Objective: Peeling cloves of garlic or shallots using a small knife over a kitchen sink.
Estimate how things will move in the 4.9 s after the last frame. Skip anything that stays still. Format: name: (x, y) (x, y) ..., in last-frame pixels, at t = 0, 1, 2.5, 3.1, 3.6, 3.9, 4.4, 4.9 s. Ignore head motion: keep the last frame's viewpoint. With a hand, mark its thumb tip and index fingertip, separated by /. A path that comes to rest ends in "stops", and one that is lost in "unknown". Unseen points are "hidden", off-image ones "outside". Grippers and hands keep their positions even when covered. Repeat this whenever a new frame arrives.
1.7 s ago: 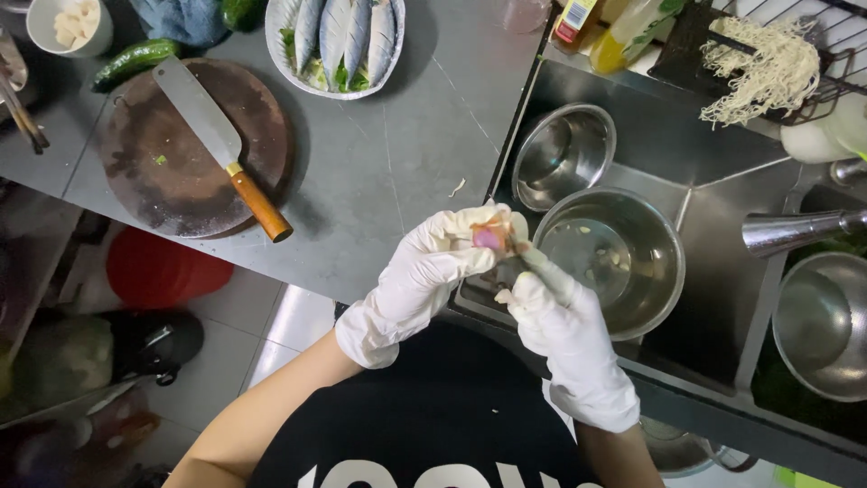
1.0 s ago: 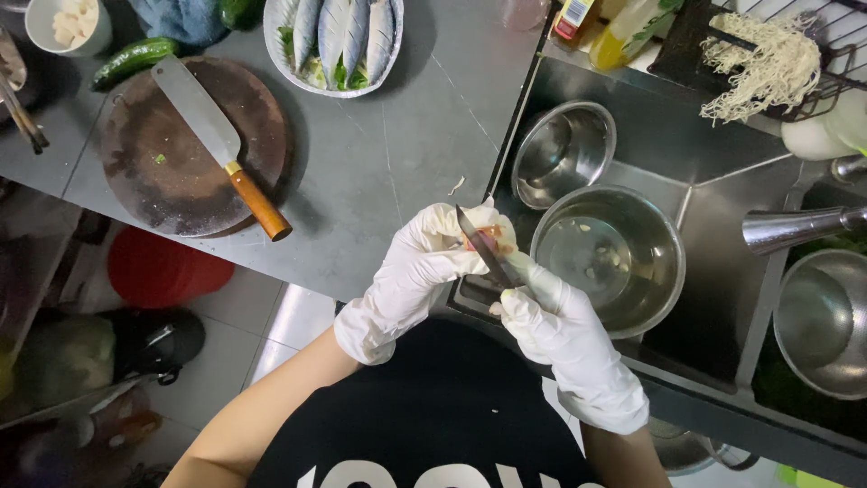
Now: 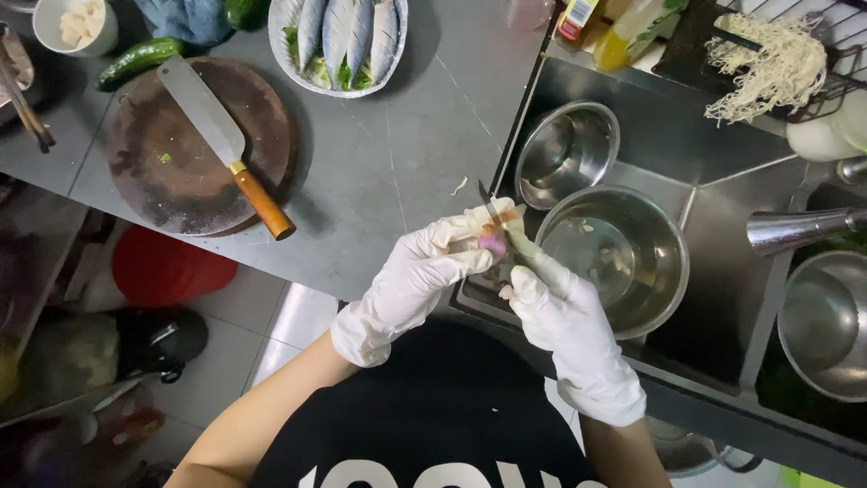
small dark-bladed knife: (499, 225) (496, 222) (536, 230) (499, 261) (552, 216) (503, 250) (500, 232) (558, 221)
purple shallot: (492, 244) (485, 230) (509, 251) (512, 248) (513, 250) (511, 239) (494, 255) (510, 242)
left hand: (484, 261)/(500, 211) (471, 241)/(492, 206) (499, 274)/(505, 258) (493, 275)/(501, 258) (503, 270)/(517, 245) (493, 263)/(507, 230) (501, 274)/(499, 248) (501, 271)/(514, 240)
right hand: (516, 277)/(510, 237) (520, 276)/(513, 240) (567, 297)/(526, 274) (509, 300)/(522, 232) (576, 257)/(517, 290) (531, 295)/(526, 235) (515, 278)/(516, 246) (586, 255)/(531, 291)

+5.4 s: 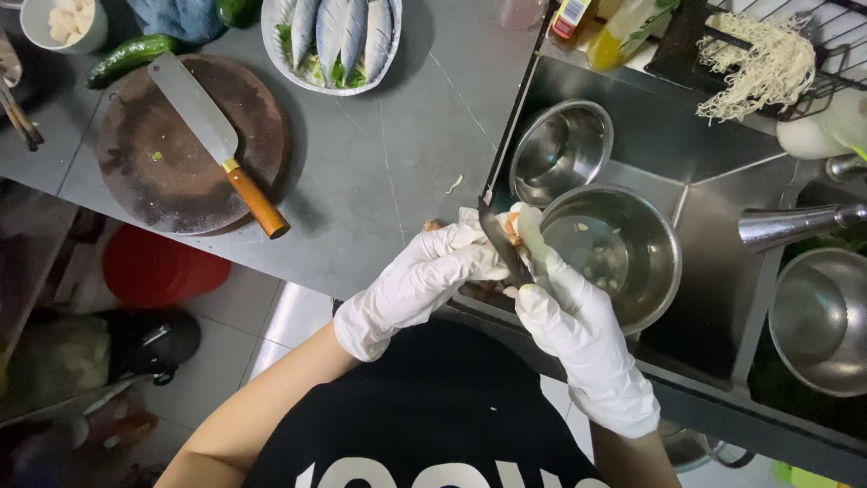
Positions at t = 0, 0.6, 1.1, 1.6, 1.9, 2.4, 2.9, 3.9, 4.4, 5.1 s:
small dark-bladed knife: (504, 247) (534, 221) (513, 223) (519, 211) (524, 223) (557, 213) (555, 216) (582, 314) (601, 284) (602, 276)
purple shallot: (499, 235) (491, 228) (495, 221) (484, 219) (489, 215) (521, 309) hidden hidden hidden hidden
large steel bowl of water: (604, 262) (604, 262) (604, 262) (604, 262) (604, 262) (604, 262) (604, 262) (591, 253) (606, 245) (604, 230)
left hand: (466, 261)/(498, 256) (475, 226)/(519, 209) (483, 226)/(517, 196) (467, 223)/(501, 190) (480, 239)/(487, 193) (469, 238)/(494, 219) (433, 205)/(445, 168) (541, 252)/(527, 238) (558, 275)/(548, 265) (528, 228)/(524, 220)
right hand: (526, 291)/(525, 231) (562, 256)/(511, 284) (516, 261)/(519, 216) (545, 240)/(496, 262) (552, 249)/(506, 281) (576, 250)/(519, 285) (570, 232)/(537, 246) (571, 286)/(557, 277) (580, 281)/(566, 273) (578, 280)/(567, 277)

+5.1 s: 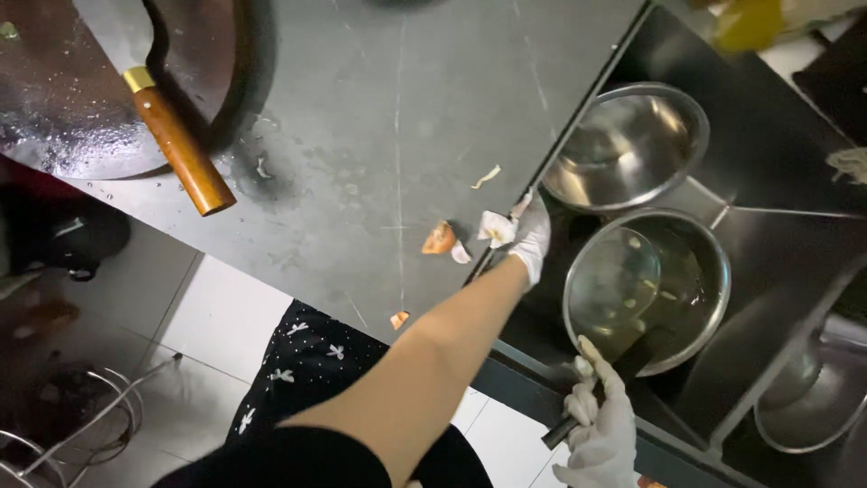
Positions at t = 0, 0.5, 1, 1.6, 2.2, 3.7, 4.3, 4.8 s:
small dark-bladed knife: (630, 362) (613, 354) (608, 353) (621, 343) (628, 335) outside outside outside
small steel bowl: (626, 146) (599, 148) (707, 184) (641, 156) stops
large steel bowl of water: (646, 293) (635, 287) (630, 291) (635, 283) (639, 281) (664, 341) stops
left hand: (532, 216)/(530, 204) (575, 204)/(570, 205) (630, 240)/(644, 230) (537, 185)/(529, 167) (563, 169)/(550, 166) outside outside outside
right hand: (598, 358)/(582, 341) (585, 345)/(569, 326) (586, 347)/(573, 331) (591, 342)/(572, 320) (597, 334)/(574, 311) outside outside outside

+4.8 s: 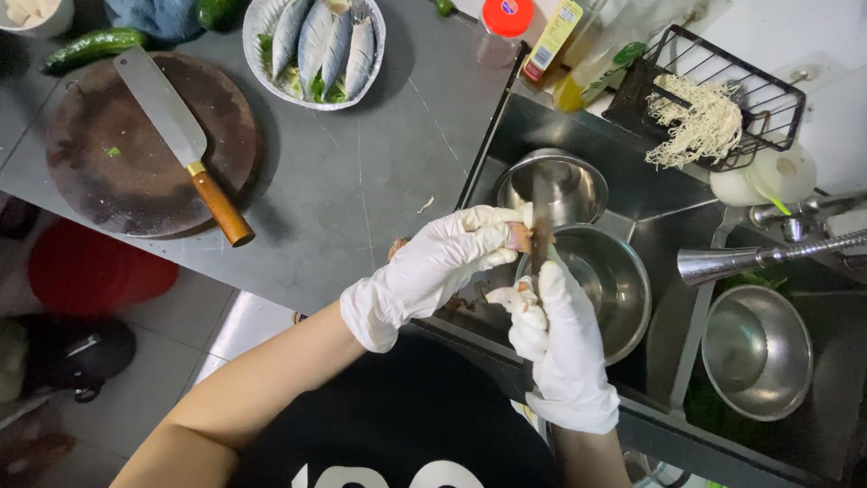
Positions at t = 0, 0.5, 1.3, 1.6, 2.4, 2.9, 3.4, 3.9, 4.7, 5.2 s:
small dark-bladed knife: (542, 228) (556, 234) (547, 243) (549, 240) (588, 236) (561, 255) (541, 269) (499, 256) (506, 229) (480, 249)
purple shallot: (518, 237) (524, 245) (530, 249) (530, 246) (549, 254) (599, 294) hidden hidden hidden hidden
orange-skinned shallot: (398, 247) (398, 247) (398, 247) (398, 247) (398, 247) (398, 247) (398, 247) (412, 256) (461, 238) (478, 240)
left hand: (502, 232)/(530, 220) (517, 266)/(531, 226) (521, 248)/(547, 247) (514, 250)/(536, 234) (540, 248)/(571, 262) (599, 296)/(599, 295) (447, 209)/(449, 196) (430, 266)/(420, 249) (469, 251)/(473, 231) (475, 262)/(476, 252)
right hand: (562, 272)/(525, 283) (585, 273)/(533, 298) (574, 289)/(547, 249) (564, 284)/(534, 264) (613, 271)/(557, 294) (523, 300)/(514, 303) (549, 270)/(518, 274) (483, 274)/(494, 241) (507, 277)/(515, 230) (494, 289)/(497, 236)

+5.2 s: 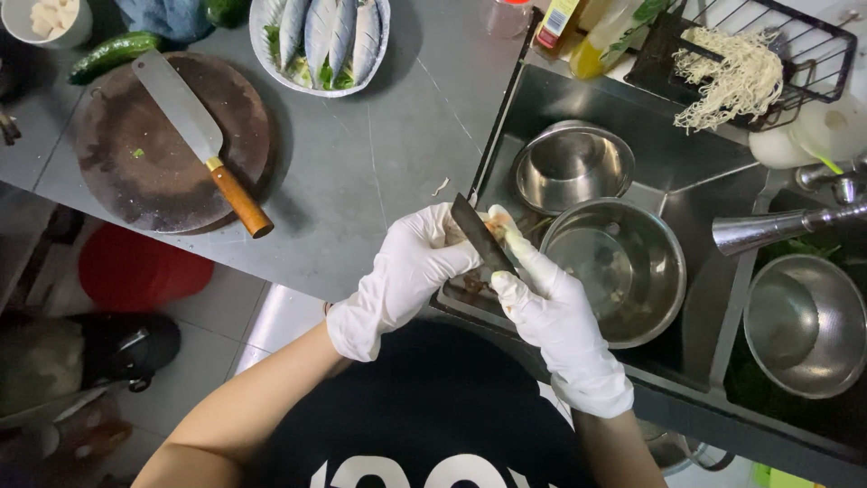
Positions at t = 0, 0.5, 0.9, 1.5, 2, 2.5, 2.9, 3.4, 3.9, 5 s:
small dark-bladed knife: (482, 237) (477, 198) (501, 233) (539, 203) (572, 209) (529, 208) (529, 214) (477, 240) (514, 228) (519, 241)
orange-skinned shallot: (490, 226) (482, 235) (489, 238) (506, 234) (501, 238) (505, 219) (478, 221) (487, 229) (497, 237) (499, 247)
left hand: (477, 251)/(478, 241) (492, 255)/(485, 225) (491, 252)/(484, 235) (492, 233)/(524, 216) (482, 247)/(515, 210) (483, 236)/(508, 194) (463, 212)/(495, 201) (466, 210)/(504, 217) (477, 224)/(500, 224) (489, 262)/(505, 240)
right hand: (497, 279)/(501, 223) (495, 246)/(486, 231) (508, 248)/(491, 240) (569, 246)/(522, 261) (598, 238)/(545, 217) (541, 256)/(520, 223) (541, 256)/(536, 212) (482, 278)/(503, 218) (540, 259)/(507, 257) (538, 290)/(520, 243)

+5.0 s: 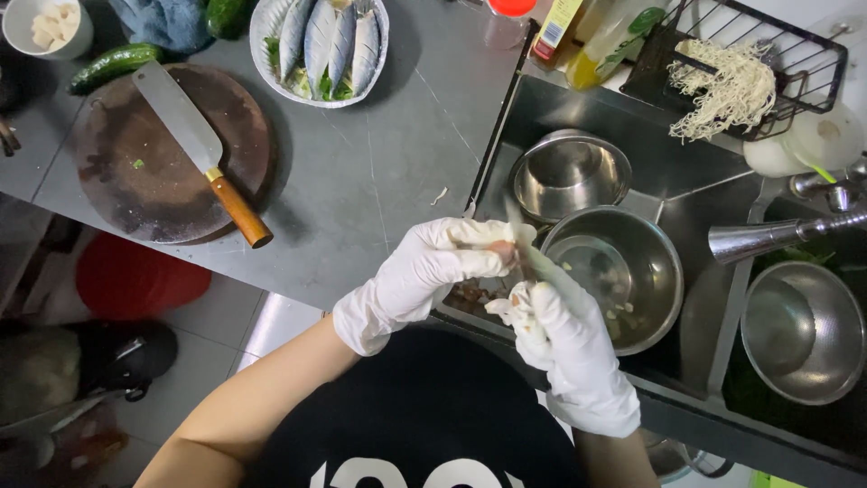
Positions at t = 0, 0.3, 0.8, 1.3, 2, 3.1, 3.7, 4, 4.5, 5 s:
small dark-bladed knife: (520, 244) (552, 241) (487, 254) (502, 249) (528, 235) (524, 226) (490, 244) (491, 236) (547, 218) (523, 249)
orange-skinned shallot: (500, 251) (502, 248) hidden hidden (502, 232) (499, 233) (499, 235) (485, 248) (505, 242) (502, 242)
left hand: (491, 265)/(506, 244) (494, 260)/(519, 226) (482, 263)/(500, 240) (491, 257)/(512, 231) (496, 236)/(523, 211) (486, 238)/(514, 217) (485, 257)/(488, 231) (491, 260)/(475, 244) (500, 257)/(515, 230) (497, 259)/(502, 235)
right hand: (539, 293)/(521, 246) (575, 280)/(539, 255) (500, 298)/(510, 248) (521, 296)/(525, 236) (548, 270)/(507, 289) (547, 268)/(509, 247) (504, 286)/(516, 220) (509, 283)/(502, 231) (571, 250)/(526, 281) (530, 281)/(524, 224)

